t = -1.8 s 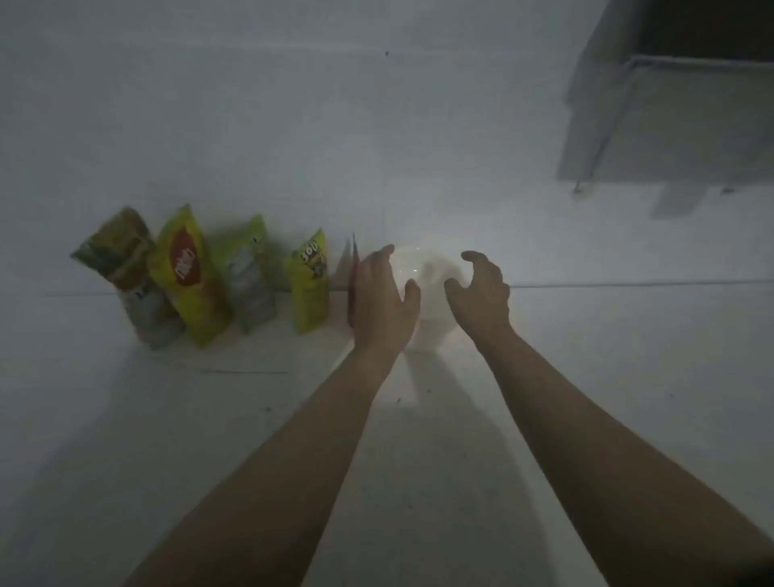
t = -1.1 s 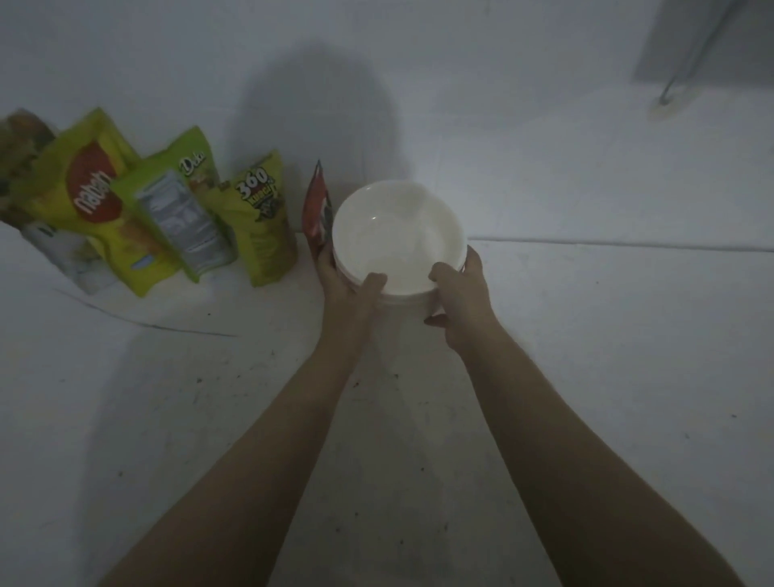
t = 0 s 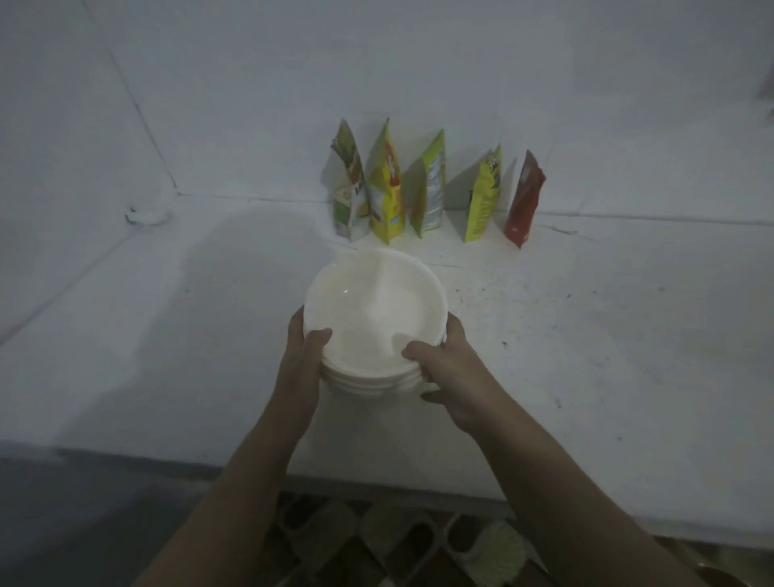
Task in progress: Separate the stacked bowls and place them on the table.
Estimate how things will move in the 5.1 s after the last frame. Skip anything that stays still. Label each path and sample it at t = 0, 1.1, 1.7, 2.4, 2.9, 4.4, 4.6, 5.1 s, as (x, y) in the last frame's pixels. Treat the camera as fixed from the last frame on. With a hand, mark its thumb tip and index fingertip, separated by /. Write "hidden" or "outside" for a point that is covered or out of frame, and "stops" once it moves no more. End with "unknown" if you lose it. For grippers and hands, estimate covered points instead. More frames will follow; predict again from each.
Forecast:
small white bowl: (376, 312) (353, 297) (533, 266) (670, 275) (659, 278) stops
small white bowl: hidden hidden hidden (512, 294) (511, 301) (531, 269) stops
small white bowl: hidden hidden (351, 333) (351, 333) (351, 333) (433, 207) (419, 185) (392, 250)
small white bowl: hidden hidden hidden hidden hidden hidden (326, 203) (282, 257)
large white plastic bowl: (374, 389) (357, 397) stops
left hand: (329, 331)/(322, 302) (300, 318)/(290, 285) (467, 241)/(493, 241) (520, 279)/(512, 284) (526, 291)/(521, 287) (377, 198)/(367, 199) (282, 189)/(286, 201) (262, 255)/(255, 276)
right hand: (405, 347)/(428, 310) (411, 291)/(390, 239) (572, 305)/(586, 239) (695, 305)/(710, 299) (637, 299)/(616, 308) (490, 228)/(483, 199) (464, 213)/(466, 186) (415, 279)/(425, 275)

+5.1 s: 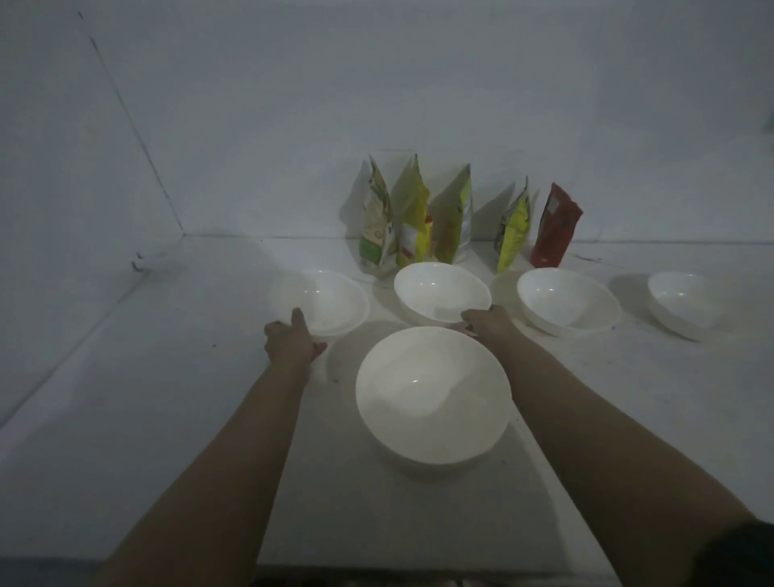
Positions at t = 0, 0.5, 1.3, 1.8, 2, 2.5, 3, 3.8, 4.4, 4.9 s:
large white plastic bowl: (434, 395) (434, 395) (516, 407) (534, 417) (515, 419) (510, 421) (504, 422) (514, 408) (510, 374) (584, 386)
large white plastic bowl: hidden hidden (495, 410) (511, 442) (493, 443) (491, 433) (484, 431) (470, 398) (458, 371) (543, 382)
large white plastic bowl: (434, 464) (434, 464) (460, 411) (473, 430) (457, 432) (443, 422) (436, 422) (413, 396) (366, 393) (367, 398)
left hand: (300, 304)/(288, 324) (294, 342)/(284, 339) (479, 359)/(496, 324) (516, 370)/(500, 309) (484, 359)/(477, 328) (490, 356)/(466, 334) (485, 369)/(461, 328) (424, 376)/(425, 334) (325, 371)/(327, 341) (567, 363)/(545, 308)
right hand: (467, 322)/(472, 315) (475, 327)/(465, 336) (536, 345)/(512, 348) (512, 344)/(495, 362) (492, 347)/(476, 361) (495, 348)/(475, 361) (489, 361)/(470, 378) (498, 362)/(484, 371) (470, 353)/(457, 358) (603, 336)/(546, 360)

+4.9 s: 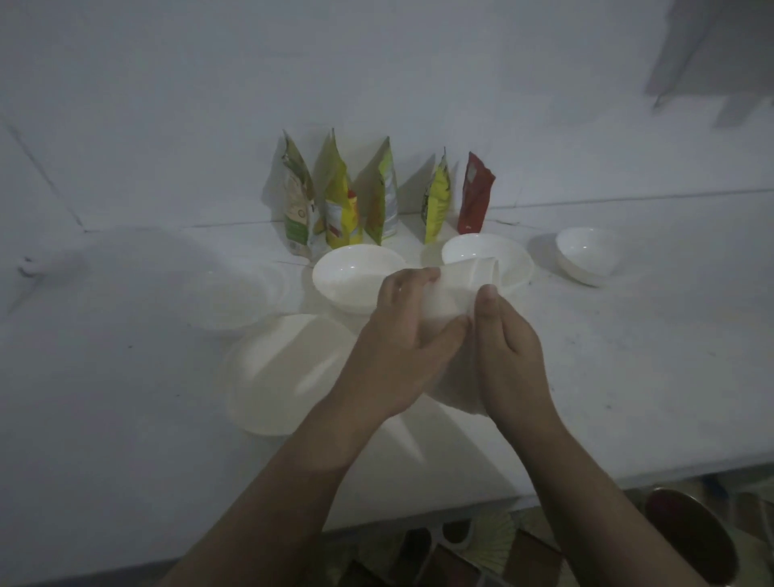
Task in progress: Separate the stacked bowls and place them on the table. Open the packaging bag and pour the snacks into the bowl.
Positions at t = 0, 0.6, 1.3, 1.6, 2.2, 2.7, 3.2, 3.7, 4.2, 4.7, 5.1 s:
large white plastic bowl: (481, 333) (607, 311) (627, 327) (436, 322) stops
large white plastic bowl: (450, 335) (581, 309) (481, 346) (478, 351) (478, 351) hidden hidden hidden hidden hidden hidden
beige and green snack pouch: (298, 196) (298, 196) (298, 196) (298, 196) (298, 196) (295, 192) (249, 169) (69, 230) (39, 364) (23, 376) (35, 375)
left hand: (464, 314)/(445, 266) (613, 301)/(584, 245) (432, 356)/(421, 335) (444, 337)/(431, 306) (271, 223)/(275, 216) (271, 186)/(270, 193) (224, 160)/(240, 165) (27, 190)/(66, 219) outside outside outside/(12, 356)
right hand: (488, 283)/(447, 314) (642, 279)/(601, 301) (601, 346)/(615, 368) (577, 328)/(563, 318) (333, 212)/(333, 194) (290, 204)/(315, 189) (264, 170)/(258, 158) (55, 178)/(51, 192) (22, 327)/(4, 333) outside outside/(4, 349)

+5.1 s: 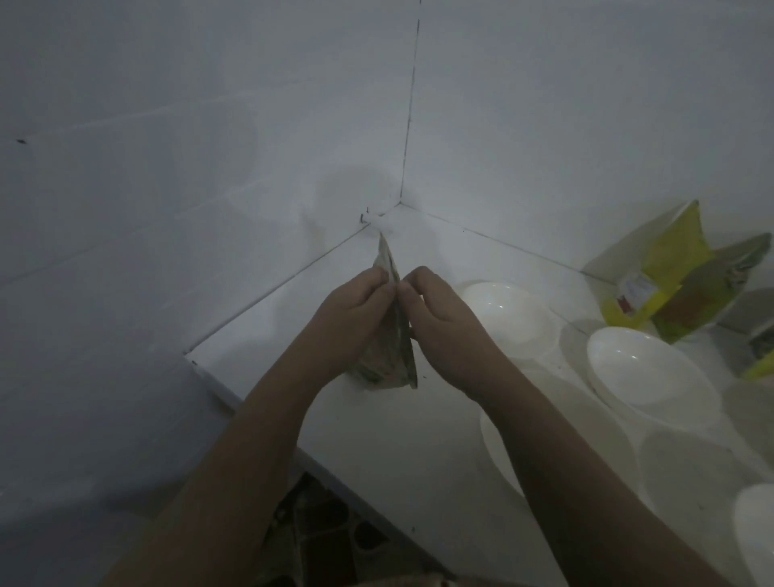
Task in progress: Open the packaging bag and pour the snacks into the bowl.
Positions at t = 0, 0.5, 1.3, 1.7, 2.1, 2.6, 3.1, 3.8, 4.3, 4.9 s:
beige and green snack pouch: (388, 321) (396, 295) (439, 242) (460, 230) (495, 235) (485, 253) (480, 246) (475, 237) (473, 237) (468, 231)
left hand: (389, 280)/(393, 305) (363, 252)/(359, 282) (358, 258)/(364, 267) (407, 249)/(419, 242) (438, 216)/(457, 222) (442, 211)/(447, 216) (434, 195)/(437, 202) (429, 184)/(431, 192) (427, 182)/(430, 191) (421, 179)/(423, 185)
right hand: (397, 283)/(393, 297) (432, 270)/(438, 286) (516, 219)/(505, 243) (531, 213)/(521, 236) (559, 236)/(556, 253) (533, 223)/(523, 239) (536, 239)/(536, 252) (532, 244)/(528, 257) (527, 242)/(524, 252) (536, 241)/(527, 243)

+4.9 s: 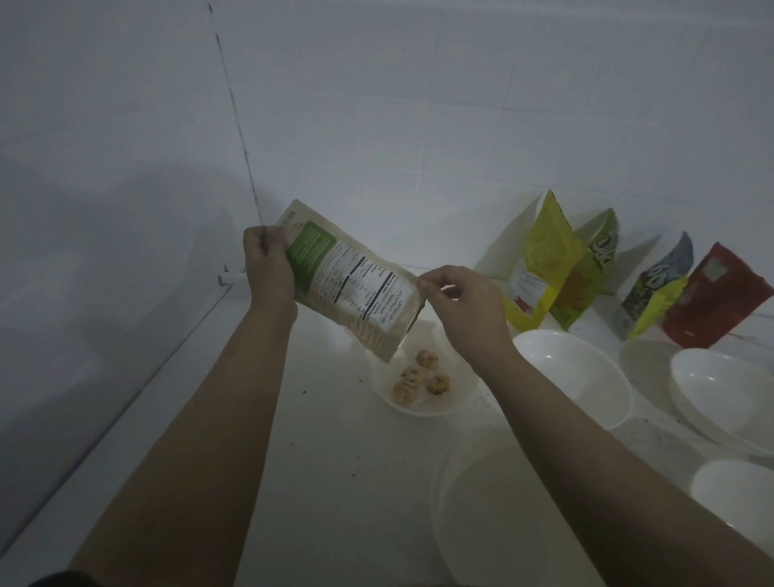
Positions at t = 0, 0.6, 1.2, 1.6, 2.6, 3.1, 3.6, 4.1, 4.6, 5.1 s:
beige and green snack pouch: (351, 280) (341, 278) (360, 269) (496, 289) (529, 282) (532, 277) (532, 271) (551, 283) (563, 303) (581, 314)
left hand: (275, 229)/(281, 236) (263, 232)/(270, 239) (277, 228)/(284, 235) (418, 234)/(424, 244) (467, 215)/(468, 226) (469, 208)/(472, 221) (470, 206)/(474, 217) (501, 209)/(499, 221) (544, 223)/(534, 233) (536, 254)/(503, 241)
right hand: (429, 278)/(420, 282) (418, 269)/(407, 272) (445, 250)/(430, 249) (600, 287)/(586, 286) (622, 314)/(612, 314) (621, 306)/(610, 306) (627, 301)/(617, 300) (641, 324)/(631, 323) (591, 270)/(584, 276) (643, 285)/(626, 287)

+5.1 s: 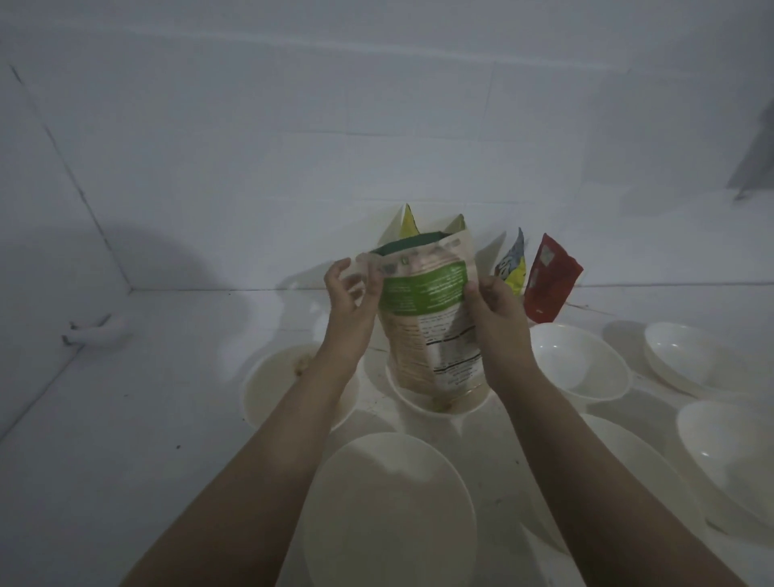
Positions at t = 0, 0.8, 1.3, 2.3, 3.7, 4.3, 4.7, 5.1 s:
beige and green snack pouch: (428, 315) (445, 285) (444, 273) (453, 294) (430, 284) outside outside outside
left hand: (379, 267)/(356, 258) (407, 236)/(417, 230) (404, 226)/(416, 217) (434, 285)/(425, 257) (366, 278)/(361, 272) outside outside outside
right hand: (470, 282)/(460, 285) (510, 259)/(490, 245) (506, 252)/(500, 236) (480, 255)/(482, 245) (483, 325)/(493, 310) outside outside outside

